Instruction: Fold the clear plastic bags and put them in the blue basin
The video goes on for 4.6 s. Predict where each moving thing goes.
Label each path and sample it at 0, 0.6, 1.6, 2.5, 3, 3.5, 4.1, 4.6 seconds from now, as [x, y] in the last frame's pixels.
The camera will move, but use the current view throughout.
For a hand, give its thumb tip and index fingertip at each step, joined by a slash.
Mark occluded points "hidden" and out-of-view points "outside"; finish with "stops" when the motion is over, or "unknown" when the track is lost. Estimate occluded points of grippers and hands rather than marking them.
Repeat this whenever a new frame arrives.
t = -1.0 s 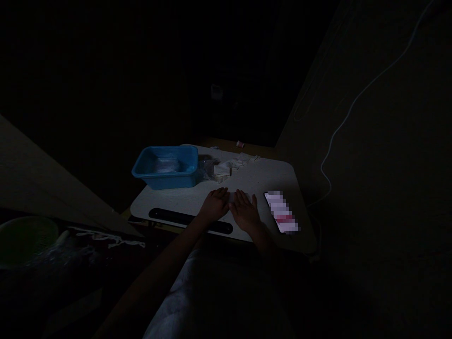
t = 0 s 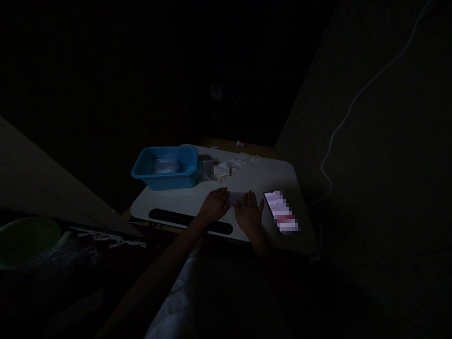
right hand: [237, 201]/[245, 194] [235, 202]/[242, 192] [228, 207]/[229, 195] stops

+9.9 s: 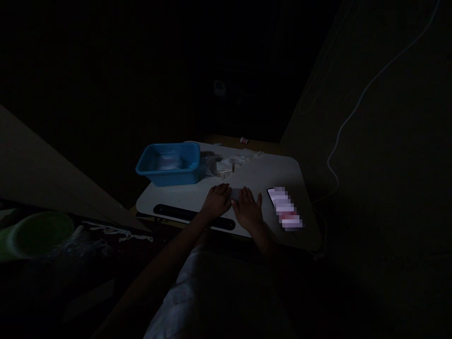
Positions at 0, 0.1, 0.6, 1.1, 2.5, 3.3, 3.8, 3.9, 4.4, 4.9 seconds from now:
clear plastic bag: [236, 194] [236, 193] [236, 194] [237, 194] [238, 194] [240, 197] [238, 198] [235, 199] [233, 204] [233, 204]
left hand: [230, 200]/[231, 189] [231, 200]/[231, 190] [231, 200]/[231, 189] [231, 199]/[231, 189] [231, 199]/[232, 188] [231, 200]/[233, 186] [227, 189]/[230, 188] [226, 190]/[230, 191] [225, 193]/[228, 196] [224, 193]/[228, 197]
right hand: [233, 201]/[239, 190] [233, 200]/[240, 190] [235, 199]/[244, 189] [235, 199]/[245, 189] [241, 198]/[246, 185] [243, 192]/[241, 192] [240, 192]/[238, 192] [238, 193]/[235, 194] [228, 193]/[226, 196] [239, 198]/[236, 200]

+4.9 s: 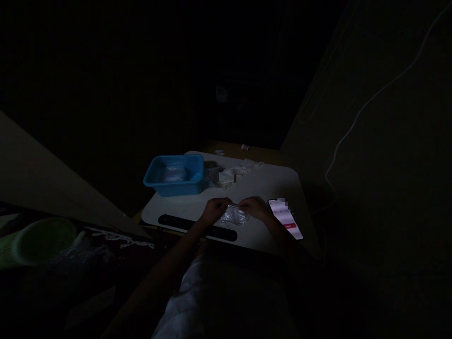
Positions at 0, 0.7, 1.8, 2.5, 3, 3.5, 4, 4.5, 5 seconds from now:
right hand: [241, 208]/[237, 210] [237, 206]/[233, 204] [245, 207]/[241, 210] [249, 205]/[245, 205] [246, 210]/[241, 211] [249, 209]/[244, 209] [243, 208]/[240, 208] [245, 208]/[242, 210] [244, 206]/[242, 204]

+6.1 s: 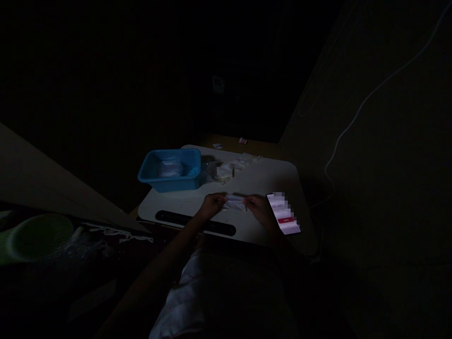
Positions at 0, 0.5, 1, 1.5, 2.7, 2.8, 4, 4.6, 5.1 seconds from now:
left hand: [227, 198]/[224, 205] [227, 198]/[223, 204] [228, 199]/[228, 197] [227, 198]/[225, 202] [228, 202]/[227, 207] stops

